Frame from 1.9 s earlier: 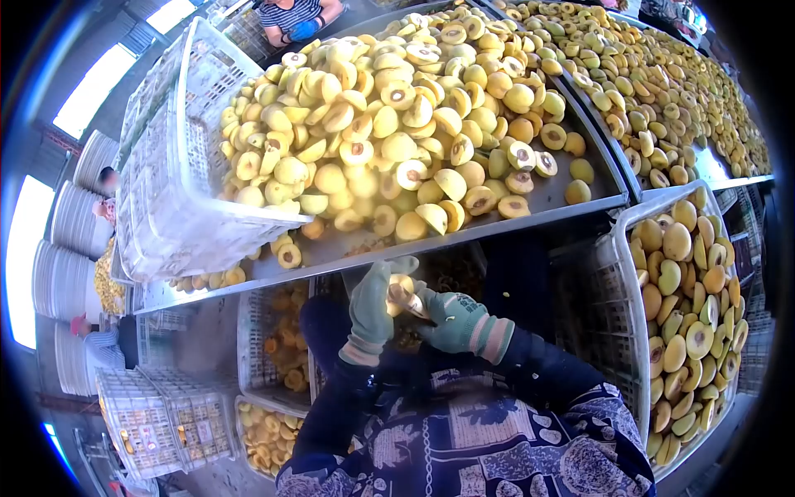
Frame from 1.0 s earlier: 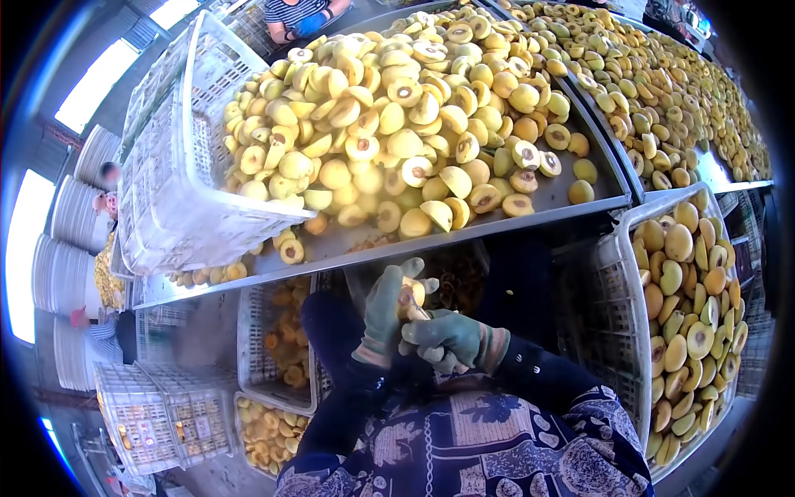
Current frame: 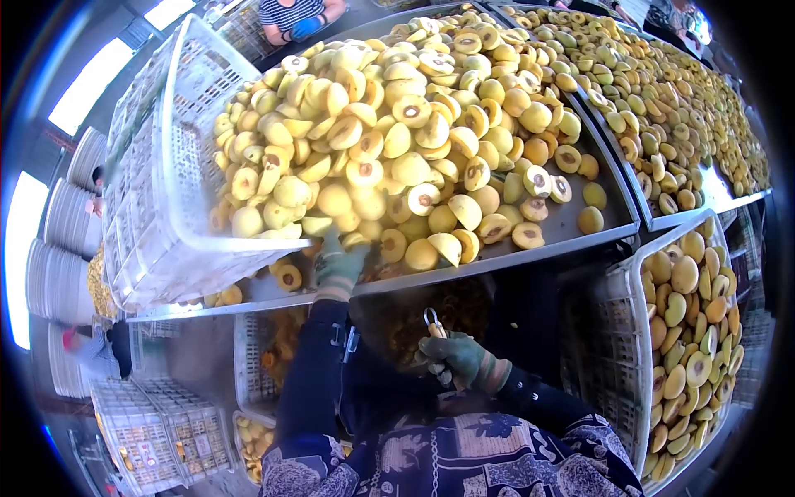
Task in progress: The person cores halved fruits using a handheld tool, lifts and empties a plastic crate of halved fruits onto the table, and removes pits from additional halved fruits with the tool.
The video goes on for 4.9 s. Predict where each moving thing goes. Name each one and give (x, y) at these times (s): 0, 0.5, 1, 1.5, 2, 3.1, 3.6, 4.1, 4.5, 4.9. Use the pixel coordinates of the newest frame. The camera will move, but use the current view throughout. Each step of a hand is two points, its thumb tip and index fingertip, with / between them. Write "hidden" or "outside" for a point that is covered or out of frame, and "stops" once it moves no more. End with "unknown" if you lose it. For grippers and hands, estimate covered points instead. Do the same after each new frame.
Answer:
metal loop coring tool: (435, 327) (408, 335) (419, 340) (420, 357) (423, 374) (460, 330) (469, 306) (451, 297) (443, 329) (429, 347)
yellow peach half: (355, 241) (368, 305) (407, 344) (406, 354) (412, 352) hidden hidden hidden hidden hidden
yellow peach half: (393, 245) (393, 245) (393, 245) (393, 245) (393, 245) hidden hidden hidden (411, 331) (408, 339)
left hand: (367, 244)/(340, 233) (360, 299)/(367, 278) (381, 323)/(395, 300) (383, 327)/(396, 313) (390, 327)/(409, 316) (394, 240)/(381, 233) (418, 294)/(408, 269) (427, 323)/(423, 298) (395, 324)/(410, 302) (380, 328)/(400, 299)
right hand: (425, 344)/(422, 352) (393, 355)/(395, 350) (417, 364)/(421, 340) (412, 375)/(411, 363) (415, 395)/(416, 404) (437, 350)/(446, 358) (442, 313)/(437, 318) (421, 327)/(417, 310) (426, 343)/(425, 334) (421, 367)/(429, 352)

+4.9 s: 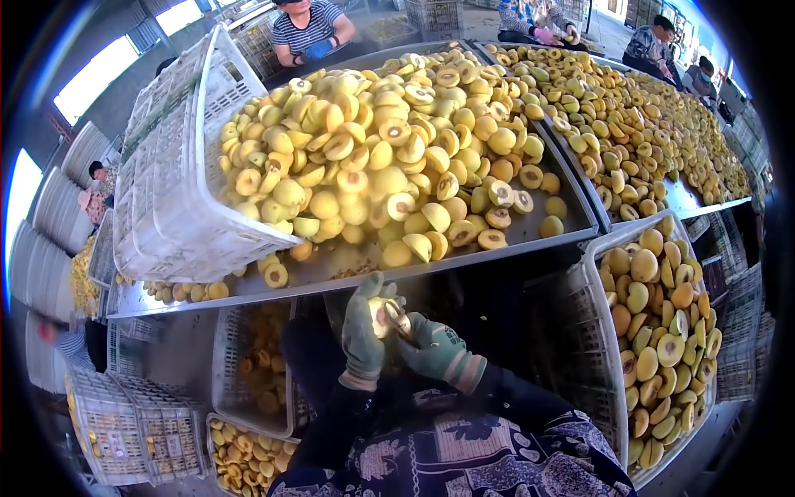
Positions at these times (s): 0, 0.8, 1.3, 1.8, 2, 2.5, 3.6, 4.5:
metal loop coring tool: (401, 323) (402, 335) (406, 344) (396, 348) (387, 343) (410, 320) (413, 304) (396, 328)
yellow peach half: (383, 317) (388, 324) (390, 334) (389, 332) (379, 326) hidden hidden hidden
yellow peach half: (417, 246) (417, 246) (417, 246) (417, 246) (417, 246) (417, 246) (391, 324) (380, 317)
left hand: (359, 299)/(377, 279) (369, 301)/(382, 289) (379, 305)/(397, 304) (372, 306)/(389, 300) (350, 298)/(358, 289) (347, 272)/(337, 244) (392, 324)/(406, 291) (357, 302)/(374, 286)
right hand: (394, 339)/(401, 330) (395, 350)/(399, 336) (397, 358)/(399, 353) (394, 358)/(392, 380) (394, 354)/(388, 369) (400, 334)/(396, 340) (401, 314)/(396, 326) (390, 345)/(396, 324)

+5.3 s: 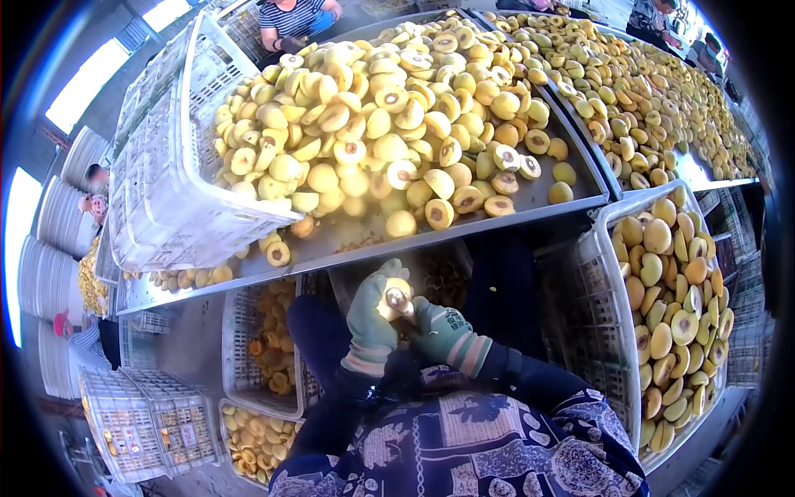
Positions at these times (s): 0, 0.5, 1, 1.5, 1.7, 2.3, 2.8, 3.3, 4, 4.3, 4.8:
metal loop coring tool: (406, 308) (409, 304) (406, 312) (402, 322) (398, 319) (399, 320) (395, 328) (386, 314) (434, 279) (436, 275) (400, 290)
yellow peach half: (395, 298) (390, 297) (391, 298) (390, 302) (389, 303) (389, 305) (392, 307) (359, 296) hidden hidden hidden
yellow peach half: (400, 224) (400, 224) (400, 224) (400, 224) (400, 224) (400, 224) (400, 224) (400, 224) (404, 219) (371, 226) (383, 279)
left hand: (375, 278)/(390, 264) (368, 274)/(389, 263) (364, 280)/(381, 263) (368, 284)/(385, 270) (369, 281)/(385, 270) (373, 280)/(388, 274) (375, 281)/(390, 275) (329, 275)/(350, 265) (409, 223)/(389, 208) (367, 209)/(376, 203) (363, 257)/(380, 241)
right hand: (403, 330)/(411, 312) (406, 324)/(409, 306) (398, 326)/(407, 313) (394, 336)/(389, 333) (390, 343)/(391, 345) (398, 339)/(400, 321) (388, 348)/(391, 350) (381, 331)/(380, 344) (423, 290)/(421, 300) (427, 287)/(422, 291) (397, 308)/(392, 293)

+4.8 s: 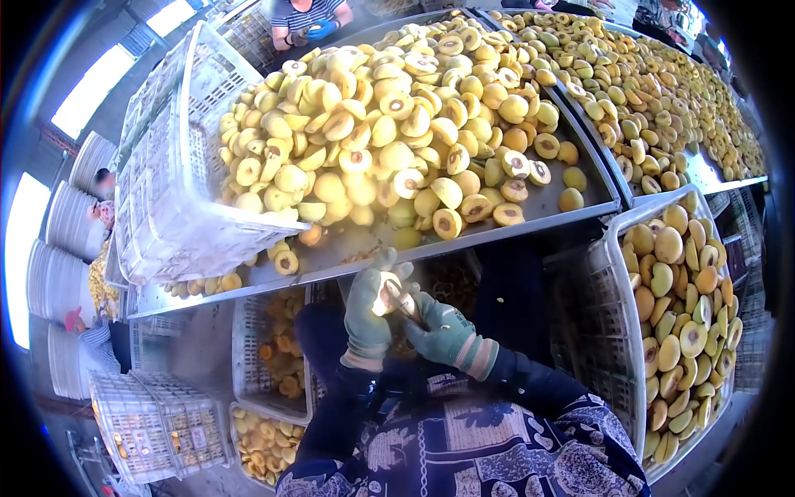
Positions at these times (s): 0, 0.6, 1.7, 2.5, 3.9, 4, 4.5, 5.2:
metal loop coring tool: (406, 304) (410, 327) (388, 332) (417, 278) (414, 284) (416, 288) (416, 312) (406, 317)
yellow peach half: (389, 293) (392, 315) (385, 310) hidden hidden hidden hidden hidden
yellow peach half: hidden hidden hidden hidden (394, 272) (397, 276) (401, 297) (404, 298)
left hand: (368, 273)/(386, 255) (378, 284)/(402, 281) (371, 288)/(376, 274) (327, 242)/(311, 224) (372, 257)/(395, 246) (369, 259)/(392, 247) (382, 270)/(398, 263) (383, 268)/(395, 270)
right hand: (403, 322)/(399, 307) (401, 352)/(395, 343) (393, 344)/(385, 365) (405, 299)/(405, 301) (402, 300)/(400, 288) (403, 305)/(403, 290) (404, 330)/(402, 312) (409, 331)/(397, 354)

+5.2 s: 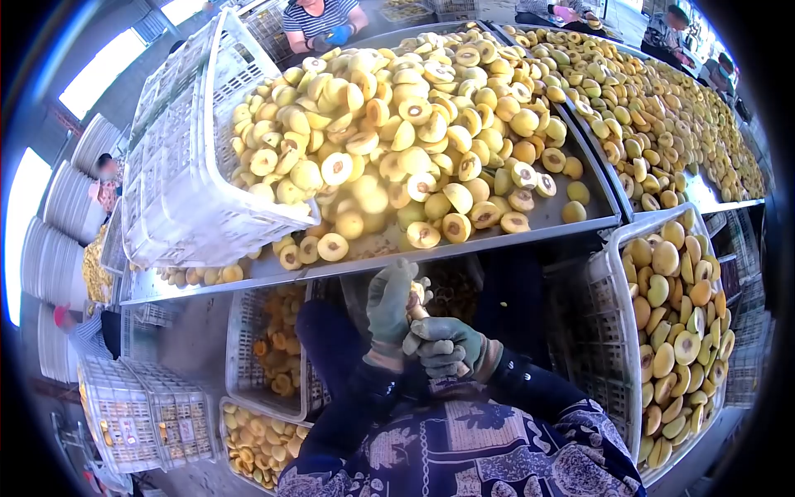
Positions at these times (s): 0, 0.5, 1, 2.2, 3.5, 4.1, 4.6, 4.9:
metal loop coring tool: (419, 313) (420, 303) (420, 289) (422, 313) (410, 331) (396, 330) (380, 317) (378, 306)
yellow peach half: (333, 246) (333, 246) (332, 233) (418, 297) (388, 317) (371, 323) (349, 306) (338, 290)
left hand: (397, 265)/(409, 268) (281, 276)/(269, 269) (347, 246)/(339, 239) (385, 275)/(404, 265) (375, 292)/(388, 273) (381, 287)/(396, 269) (368, 281)/(374, 261) (359, 266)/(371, 261)
right hand: (421, 328)/(409, 349) (412, 315)/(409, 329) (407, 301)/(408, 306) (416, 331)/(418, 317) (400, 350)/(402, 346) (402, 341)/(392, 365) (390, 325)/(375, 346) (390, 316)/(369, 332)

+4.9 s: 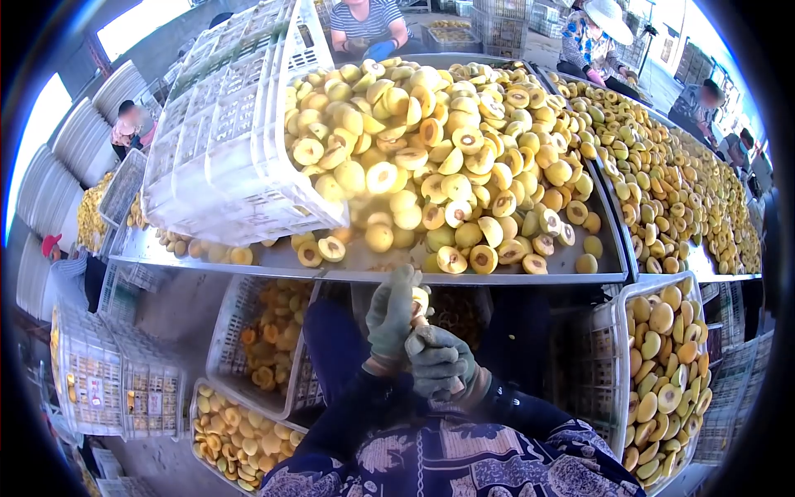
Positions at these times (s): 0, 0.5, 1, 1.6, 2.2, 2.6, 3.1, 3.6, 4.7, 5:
metal loop coring tool: (420, 322) (422, 308) (424, 312) (428, 315) (437, 340) (445, 339) (437, 352) (427, 354) (441, 315) (454, 311)
yellow peach half: (332, 248) (332, 248) (343, 241) (411, 302) (432, 324) (434, 328) (426, 340) (420, 336) (288, 291) hidden
left hand: (405, 279)/(412, 277) (292, 282)/(282, 273) (351, 245)/(337, 233) (382, 276)/(407, 266) (412, 302)/(428, 298) (418, 304)/(432, 297) (421, 310)/(432, 313) (409, 311)/(423, 312) (303, 276)/(291, 270) (461, 270)/(445, 242)
right hand: (426, 333)/(410, 346) (425, 319)/(411, 333) (408, 323)/(408, 330) (419, 329)/(422, 314) (428, 354)/(432, 345) (430, 354)/(427, 345) (427, 374)/(422, 372) (422, 374)/(420, 386) (439, 316)/(428, 325) (447, 312)/(442, 326)

